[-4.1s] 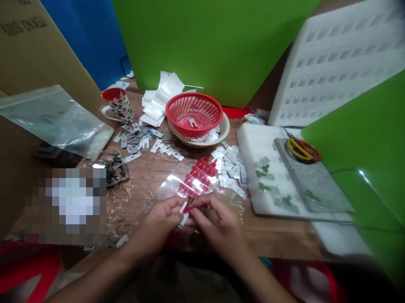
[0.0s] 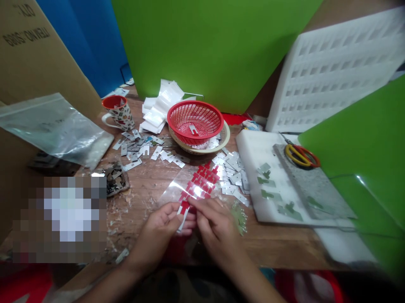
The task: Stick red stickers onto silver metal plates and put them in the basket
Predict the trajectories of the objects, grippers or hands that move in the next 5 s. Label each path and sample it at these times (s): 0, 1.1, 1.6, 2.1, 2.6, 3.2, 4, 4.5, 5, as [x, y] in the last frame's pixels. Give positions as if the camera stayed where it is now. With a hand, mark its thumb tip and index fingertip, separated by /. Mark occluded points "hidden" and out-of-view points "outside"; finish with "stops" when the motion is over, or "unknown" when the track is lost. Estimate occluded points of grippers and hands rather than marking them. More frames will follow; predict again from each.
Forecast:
silver metal plate: [182, 217] [205, 112] [197, 128] stops
silver metal plate: hidden hidden [167, 152] [166, 194] [166, 193] [165, 194] [166, 198] [173, 213] [174, 213]
red sticker: [184, 207] [214, 111] hidden hidden hidden hidden hidden hidden hidden
red sticker: hidden hidden hidden hidden hidden hidden [182, 199] [176, 207] [176, 208]
clear sheet of red stickers: [191, 200] [191, 200] [186, 211] stops
left hand: [188, 211]/[189, 210] [175, 151]/[172, 148] [173, 156]/[171, 156] [173, 191]/[169, 192] [172, 191]/[169, 192] [172, 191]/[169, 191] [172, 199]/[171, 195] [183, 215]/[186, 209] [182, 215]/[187, 210]
right hand: [202, 212]/[187, 200] [220, 106]/[219, 112] [200, 193]/[196, 194] [185, 191]/[182, 192] [185, 192]/[182, 194] [187, 195]/[182, 191] [187, 193]/[188, 194] [184, 205]/[182, 207] [184, 206]/[183, 209]

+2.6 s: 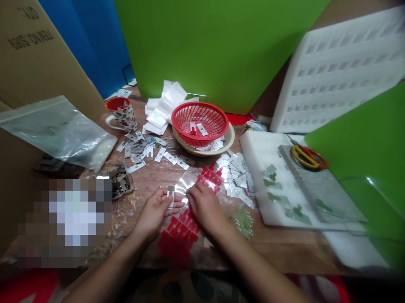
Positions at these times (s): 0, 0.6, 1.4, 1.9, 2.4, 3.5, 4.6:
silver metal plate: [171, 196] [170, 197] [172, 201] [180, 218] stops
red sticker: hidden hidden [189, 203] [183, 212] stops
left hand: [177, 194]/[174, 194] [177, 193]/[173, 194] [178, 203]/[176, 198] [190, 220]/[192, 213] [189, 220]/[193, 214] [190, 221]/[194, 215] [190, 216]/[194, 213]
right hand: [190, 194]/[187, 197] [192, 198]/[187, 194] [193, 197]/[194, 198] [191, 209]/[190, 211] stops

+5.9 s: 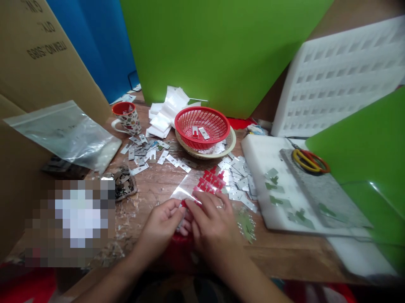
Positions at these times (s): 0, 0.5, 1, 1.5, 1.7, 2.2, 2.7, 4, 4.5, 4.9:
silver metal plate: [182, 215] [183, 216] [183, 223] [204, 117] [192, 134] stops
silver metal plate: hidden hidden hidden hidden hidden [179, 173] [189, 206] [185, 205] stops
left hand: [193, 207]/[189, 212] [193, 208]/[189, 215] [193, 214]/[193, 221] [168, 155]/[165, 151] [172, 156]/[168, 151] [176, 171]/[176, 166] [189, 210]/[192, 208] [193, 202]/[191, 200] stops
right hand: [196, 213]/[185, 201] [206, 202]/[201, 176] [186, 204]/[186, 207] [225, 127]/[227, 120] [217, 165]/[217, 156] [196, 193]/[193, 189] [194, 209]/[198, 212] [211, 210]/[210, 209] [210, 213]/[208, 208] [211, 212]/[207, 214]

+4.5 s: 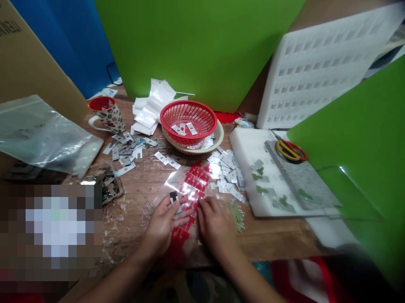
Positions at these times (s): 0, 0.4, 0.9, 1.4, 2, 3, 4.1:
silver metal plate: [175, 202] [175, 202] [175, 201] [176, 201] [177, 201] [190, 218] [190, 217]
left hand: [182, 199]/[180, 198] [183, 199]/[180, 199] [181, 198]/[180, 198] [183, 199]/[181, 199] [183, 200]/[182, 198] [195, 225]/[198, 222] [197, 214]/[199, 224]
right hand: [201, 208]/[198, 203] [202, 207]/[198, 209] [201, 204]/[200, 207] [200, 209]/[198, 197] [201, 208]/[197, 210] [198, 212]/[196, 214] [198, 212]/[195, 215]

